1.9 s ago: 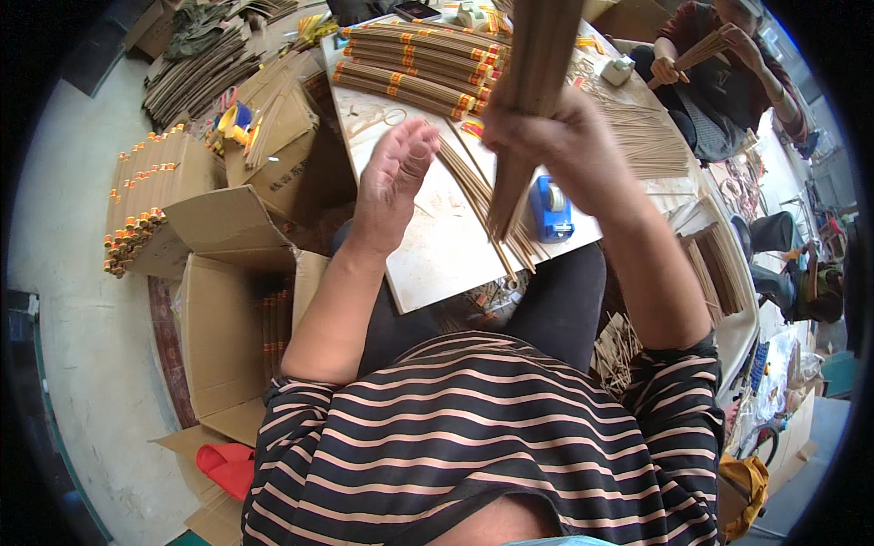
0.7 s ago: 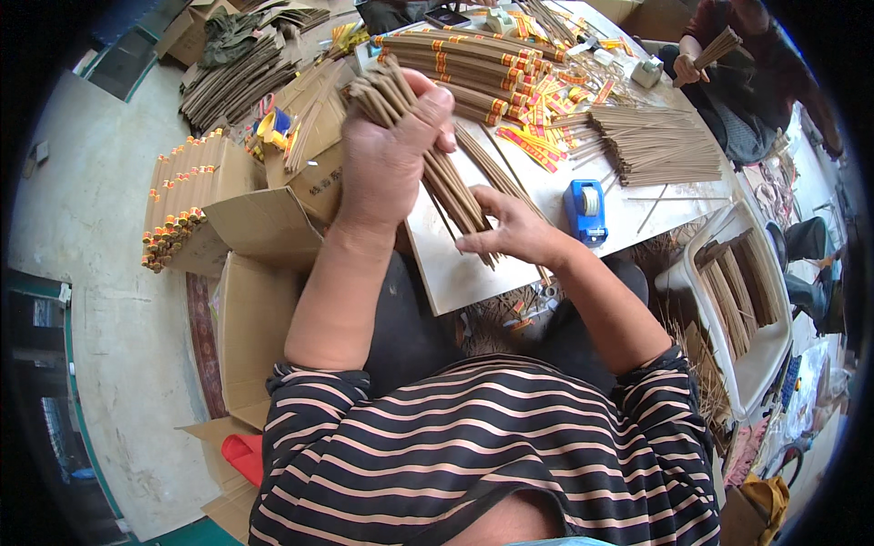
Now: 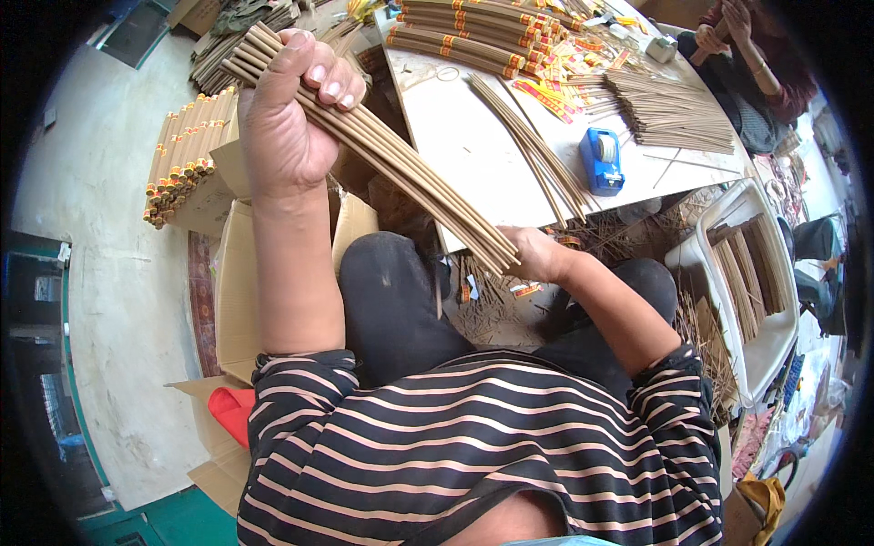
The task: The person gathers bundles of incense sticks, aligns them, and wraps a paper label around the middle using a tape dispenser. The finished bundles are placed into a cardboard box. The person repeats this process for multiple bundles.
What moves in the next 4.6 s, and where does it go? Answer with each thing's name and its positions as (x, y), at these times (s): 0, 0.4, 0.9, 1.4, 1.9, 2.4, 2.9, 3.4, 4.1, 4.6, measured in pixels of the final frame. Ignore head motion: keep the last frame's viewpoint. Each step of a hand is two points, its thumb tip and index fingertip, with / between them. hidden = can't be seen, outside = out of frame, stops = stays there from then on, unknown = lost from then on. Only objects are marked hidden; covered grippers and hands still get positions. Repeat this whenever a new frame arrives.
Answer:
large bundle of brown incense sticks: (376, 147) (417, 183) (444, 194) (443, 215) (452, 205) (463, 197) (463, 179) (446, 175) (437, 159) (445, 174)
left hand: (303, 34)/(303, 37) (344, 40)/(350, 48) (412, 125)/(423, 104) (401, 167)/(430, 113) (408, 158)/(451, 101) (408, 115)/(469, 103) (411, 81)/(462, 69) (413, 79)/(448, 87) (406, 75)/(443, 83) (400, 85)/(430, 91)
right hand: (496, 266)/(486, 250) (499, 252)/(461, 237) (485, 267)/(483, 261) (495, 264)/(478, 260) (514, 274)/(492, 274) (518, 272)/(495, 271) (520, 260)/(492, 243) (513, 260)/(496, 246) (519, 222)/(513, 216) (510, 205)/(515, 204)

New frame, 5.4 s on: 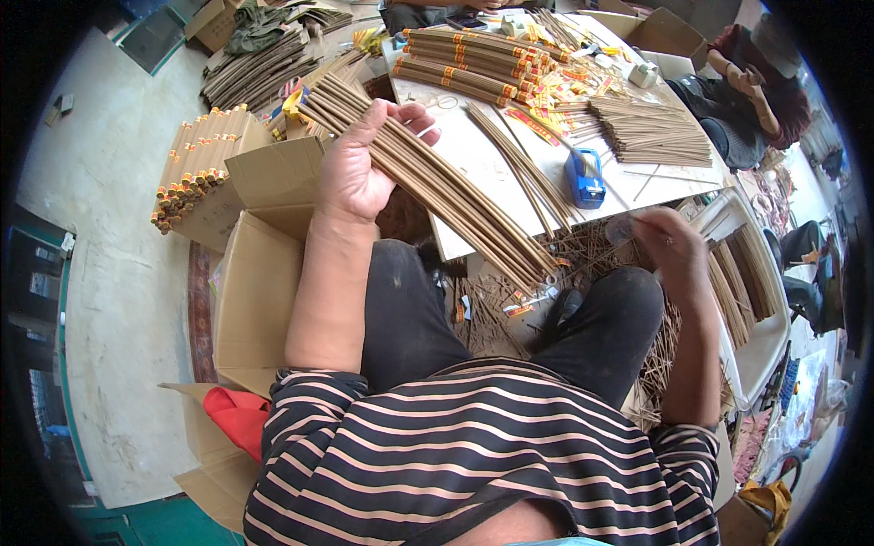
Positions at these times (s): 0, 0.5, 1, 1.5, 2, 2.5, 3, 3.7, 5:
large bundle of brown incense sticks: (430, 180) (462, 198) (473, 210) (485, 225) (481, 233) (473, 234) (474, 233) (430, 149) (427, 172)
left hand: (373, 106)/(388, 111) (408, 109)/(426, 112) (462, 171)/(481, 160) (457, 206)/(473, 173) (474, 193)/(491, 178) (478, 194)/(492, 182) (468, 200)/(487, 178) (471, 131)/(464, 134) (411, 128)/(405, 145)
right hand: (641, 230)/(640, 221) (659, 238)/(653, 226) (497, 275)/(486, 274) (519, 261)/(485, 268) (512, 274)/(477, 283) (509, 251)/(497, 255) (513, 242)/(503, 255) (456, 245)/(464, 218) (478, 249)/(490, 250)

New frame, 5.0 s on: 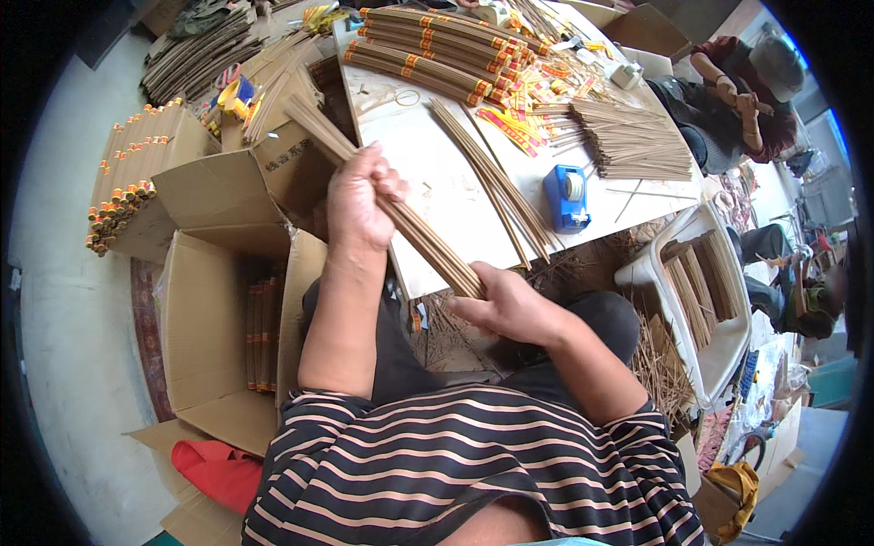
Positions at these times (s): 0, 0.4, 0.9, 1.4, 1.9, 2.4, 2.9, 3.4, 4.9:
large bundle of brown incense sticks: (391, 202) (406, 212) (422, 212) (424, 213) (427, 211) (407, 175) (463, 135) (471, 136) (423, 178)
small bunch of loose incense sticks: (494, 177) (489, 170) (494, 176) (487, 172) (463, 181) hidden hidden hidden hidden
left hand: (371, 143)/(362, 165) (399, 159)/(392, 176) (422, 165)/(417, 174) (424, 165)/(422, 172) (419, 164)/(430, 163) (421, 149)/(410, 142) (512, 134)/(495, 91) (527, 132)/(513, 109) (437, 122)/(439, 142)
right hand: (454, 299)/(464, 293) (505, 213)/(524, 201) (511, 204)/(522, 194) (513, 192)/(517, 191) (466, 201)/(476, 209) (427, 232)/(451, 220) (433, 183)/(447, 137) (435, 190)/(435, 177) (454, 283)/(461, 273)

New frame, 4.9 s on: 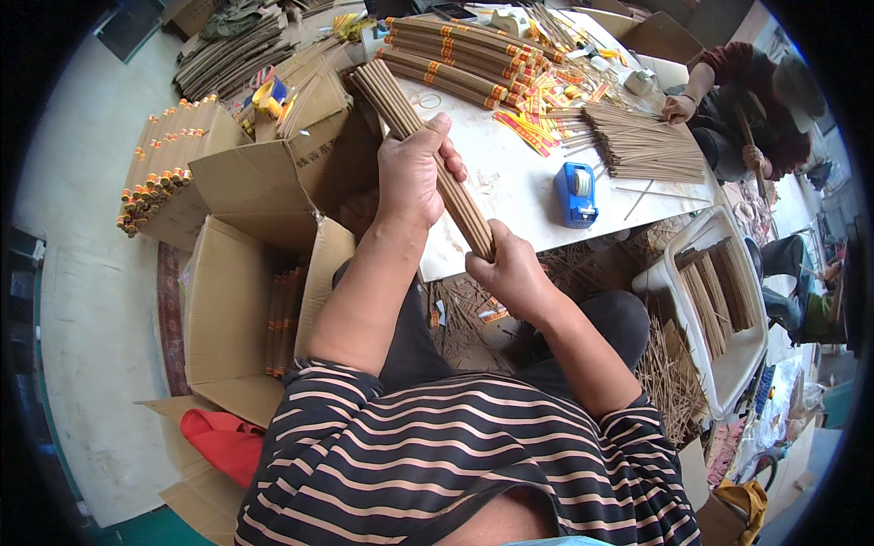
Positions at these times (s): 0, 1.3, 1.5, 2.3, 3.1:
large bundle of brown incense sticks: (434, 167) (446, 209) (441, 207) (436, 142) (431, 151)
left hand: (445, 117)/(448, 135) (442, 152)/(440, 163) (438, 147)/(431, 161) (472, 118)/(448, 134) (470, 136)/(458, 140)
right hand: (462, 263)/(470, 256) (455, 272)/(462, 270) (452, 270)/(458, 268) (444, 220)/(462, 205) (445, 237)/(455, 232)

